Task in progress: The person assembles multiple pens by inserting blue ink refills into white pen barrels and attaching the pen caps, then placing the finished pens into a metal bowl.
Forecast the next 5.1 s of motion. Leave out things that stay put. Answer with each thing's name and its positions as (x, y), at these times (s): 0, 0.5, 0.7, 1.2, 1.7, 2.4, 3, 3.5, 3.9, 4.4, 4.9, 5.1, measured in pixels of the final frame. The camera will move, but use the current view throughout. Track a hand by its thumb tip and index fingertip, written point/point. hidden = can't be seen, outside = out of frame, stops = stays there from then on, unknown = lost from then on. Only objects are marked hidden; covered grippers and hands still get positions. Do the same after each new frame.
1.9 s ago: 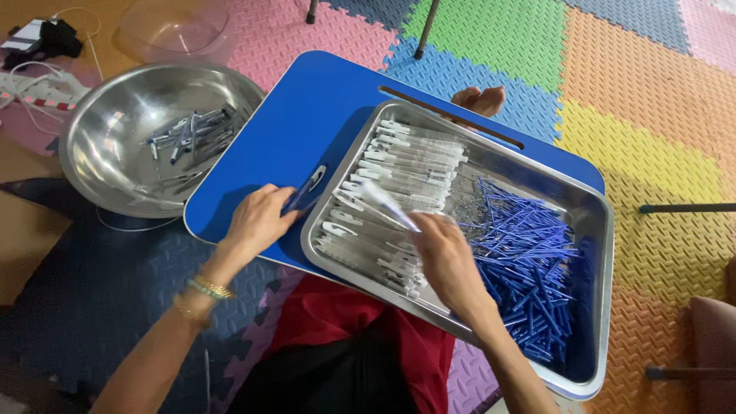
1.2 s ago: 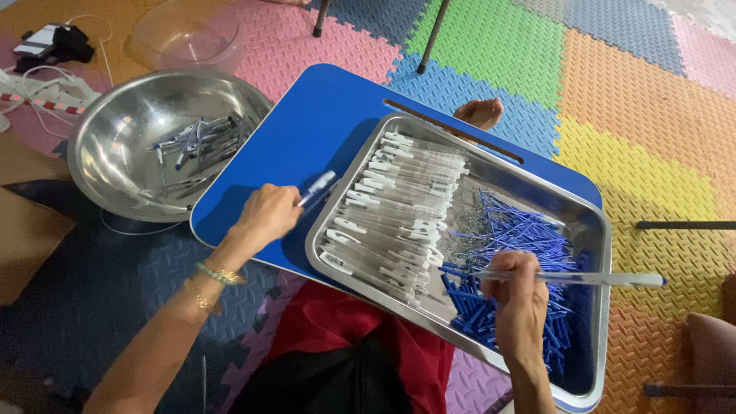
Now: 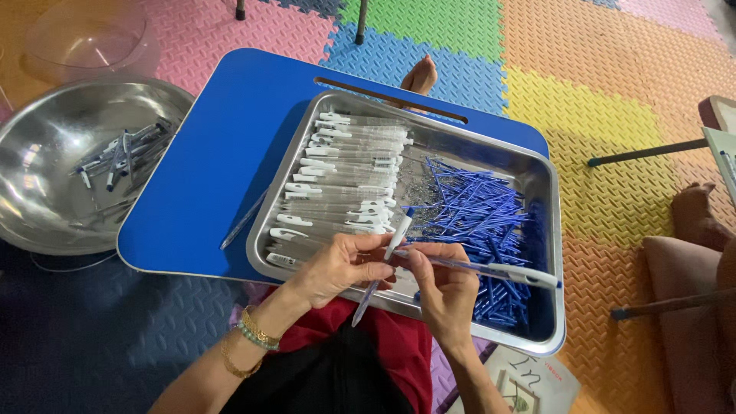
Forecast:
clear pen with white clip and blue button: (477, 268) (501, 280) (476, 211) (489, 201) (518, 225) (529, 183) (539, 180) (538, 189) (517, 200) (480, 209) (462, 222) (462, 222)
clear pen with white clip: (383, 265) (382, 268) (387, 290) (389, 321) (391, 331) (389, 326) (391, 283) (394, 213) (315, 202) (327, 238) (321, 247) (321, 247)
thin blue ink refill: hidden hidden hidden hidden (443, 264) (470, 235) hidden hidden hidden hidden hidden hidden
left hand: (392, 274)/(408, 245) (394, 272)/(400, 240) (403, 292)/(417, 244) (404, 320)/(424, 259) (407, 329)/(431, 267) (409, 319)/(432, 264) (414, 266)/(429, 233) (421, 198)/(424, 190) (312, 200)/(282, 148) (306, 237)/(304, 219) (277, 255)/(315, 238) (287, 253)/(290, 254)
right hand: (414, 256)/(416, 249) (423, 251)/(422, 257) (439, 226)/(423, 219) (467, 206)/(461, 223) (511, 249)/(514, 267) (510, 201)/(500, 209) (528, 198)/(525, 202) (532, 208)/(517, 200) (512, 222)/(495, 214) (476, 234)/(459, 225) (457, 249)/(442, 242) (457, 251)/(441, 243)

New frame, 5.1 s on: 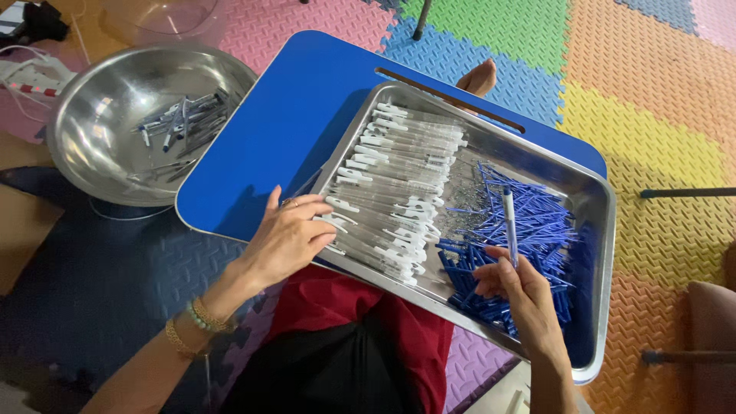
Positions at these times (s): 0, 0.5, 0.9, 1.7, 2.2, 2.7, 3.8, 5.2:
clear pen with white clip and blue button: (512, 232) (528, 237) (587, 280) (525, 275) (530, 294) (585, 254) (601, 207) (585, 191)
clear pen with white clip: (299, 190) (306, 186) (318, 170) (424, 264) (429, 273) (439, 291) (434, 325) (426, 299)
left hand: (332, 236)/(333, 237) (295, 192)/(305, 175) (322, 188)/(326, 146) (428, 273)/(442, 253) (436, 279)/(445, 257) (455, 293)/(467, 265) (448, 322)/(472, 272) (436, 282)/(441, 234)
right hand: (503, 260)/(485, 251) (516, 268)/(491, 264) (543, 271)/(524, 282) (453, 260)/(459, 254) (455, 264)/(462, 262) (518, 243)/(492, 247) (570, 225)/(553, 241) (572, 203)/(557, 213)

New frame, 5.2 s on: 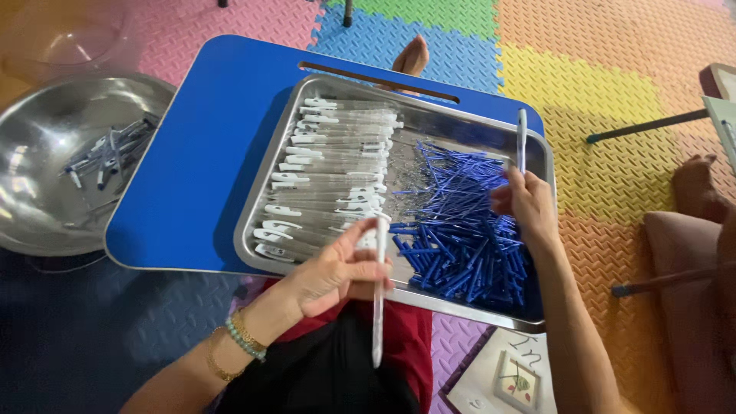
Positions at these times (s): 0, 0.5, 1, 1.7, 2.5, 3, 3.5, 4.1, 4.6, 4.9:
clear pen with white clip and blue button: (521, 149) (364, 221) (367, 219) (464, 188) (341, 206) (370, 188) (406, 186) (510, 214) (483, 237) (489, 266)
clear pen with white clip: (379, 290) (329, 214) (330, 233) hidden hidden hidden hidden hidden hidden hidden
clear pen with white clip: hidden hidden hidden hidden hidden hidden hidden (254, 164) (314, 235) (371, 263)
blue pen plunger: hidden hidden hidden hidden hidden hidden hidden hidden (327, 174) (391, 207)
left hand: (387, 270)/(387, 221) (330, 215)/(301, 187) (312, 237)/(312, 214) (312, 221)/(321, 201) (199, 210)/(195, 190) (115, 183)/(94, 169) (281, 192)/(295, 165) (239, 184)/(263, 157) (319, 232)/(328, 213) (379, 264)/(390, 242)
right hand: (512, 164)/(501, 176) (381, 251)/(371, 237) (397, 242)/(400, 235) (489, 206)/(496, 200) (362, 226)/(367, 219) (373, 224)/(363, 229) (403, 214)/(392, 231) (505, 231)/(475, 239) (461, 254)/(448, 270) (434, 262)/(430, 255)

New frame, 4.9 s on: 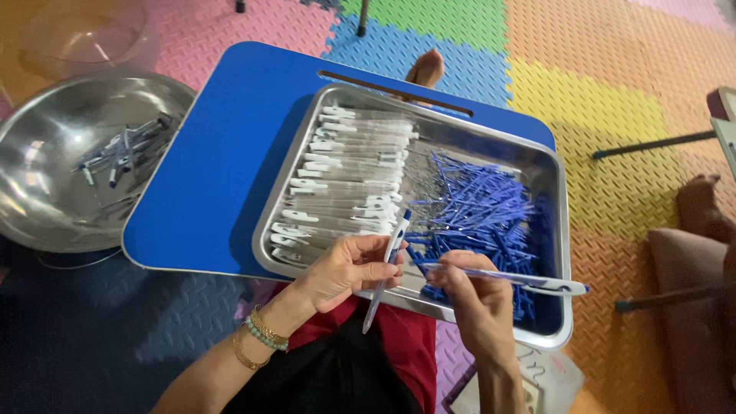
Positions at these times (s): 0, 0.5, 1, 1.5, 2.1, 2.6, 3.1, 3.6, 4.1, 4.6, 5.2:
clear pen with white clip and blue button: (506, 277) (494, 283) (499, 287) (480, 306) (506, 209) (498, 201) (467, 209) (462, 246) (454, 209) (487, 204) (497, 205)
clear pen with white clip: (386, 270) (402, 276) (403, 282) (414, 283) (421, 303) (417, 287) (407, 291) (399, 301) (405, 290) (410, 285) (408, 275)
blue pen plunger: (407, 215) (429, 227) hidden hidden hidden hidden hidden hidden hidden hidden hidden
left hand: (395, 271)/(405, 249) (412, 282)/(424, 262) (416, 284)/(427, 257) (430, 282)/(442, 257) (437, 303)/(457, 268) (430, 287)/(445, 243) (425, 294)/(440, 252) (419, 307)/(439, 268) (418, 292)/(437, 252) (430, 285)/(438, 269) (424, 263)/(437, 257)
right hand: (451, 271)/(446, 264) (435, 270)/(438, 266) (438, 269)/(441, 267) (446, 285)/(449, 282) (467, 234)/(449, 252) (466, 224)/(450, 237) (452, 233)/(458, 258) (453, 256)/(464, 268) (453, 238)/(471, 265) (470, 233)/(446, 241) (479, 232)/(456, 221)

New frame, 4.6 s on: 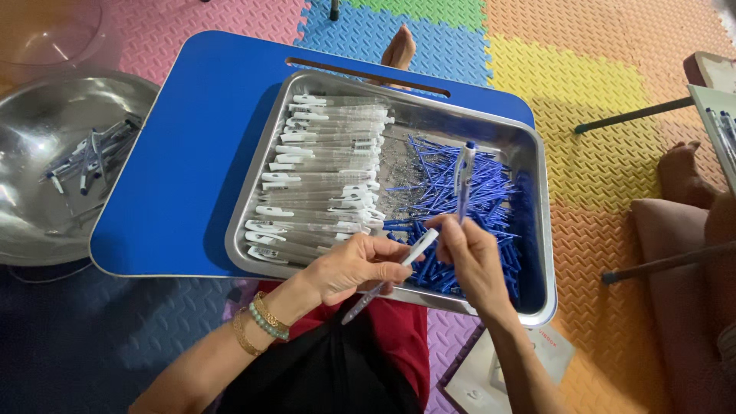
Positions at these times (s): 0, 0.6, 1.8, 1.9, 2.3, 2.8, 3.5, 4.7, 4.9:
clear pen with white clip and blue button: (463, 190) (472, 190) (466, 227) (470, 226) (476, 218) (504, 210) (498, 274) (500, 209) (484, 197)
left hand: (410, 275)/(418, 258) (404, 253)/(417, 246) (396, 243)/(405, 257) (400, 245)/(408, 259) (405, 247)/(416, 256) (405, 249)/(423, 247) (403, 249)/(422, 250) (412, 244)/(423, 238) (417, 251)/(433, 238)
right hand: (447, 220)/(424, 230) (456, 219)/(432, 209) (432, 237)/(422, 213) (437, 234)/(425, 214) (447, 231)/(431, 213) (479, 205)/(443, 214) (435, 262)/(439, 258) (459, 213)/(439, 202) (447, 215)/(430, 224)

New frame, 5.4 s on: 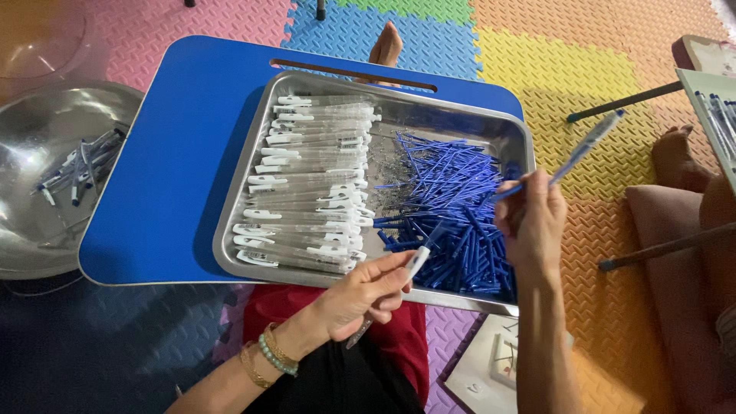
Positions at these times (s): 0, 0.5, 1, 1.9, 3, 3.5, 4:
clear pen with white clip and blue button: (569, 163) (516, 188) (541, 142) (527, 150) (361, 185) (385, 174) (399, 157)
clear pen with white clip: (388, 297) (379, 292) (367, 266) hidden hidden hidden hidden
thin blue ink refill: (435, 235) (432, 223) (470, 191) hidden hidden hidden hidden
left hand: (407, 279)/(424, 257) (397, 265)/(414, 248) (387, 242)/(398, 230) (393, 156)/(398, 161) (160, 180)/(165, 164) (251, 199)/(274, 173) (121, 259)/(119, 257)
right hand: (538, 169)/(523, 183) (504, 211)/(492, 196) (518, 156)/(508, 158) (512, 163)/(504, 168) (363, 216)/(355, 213) (383, 205)/(373, 205) (396, 189)/(388, 189)

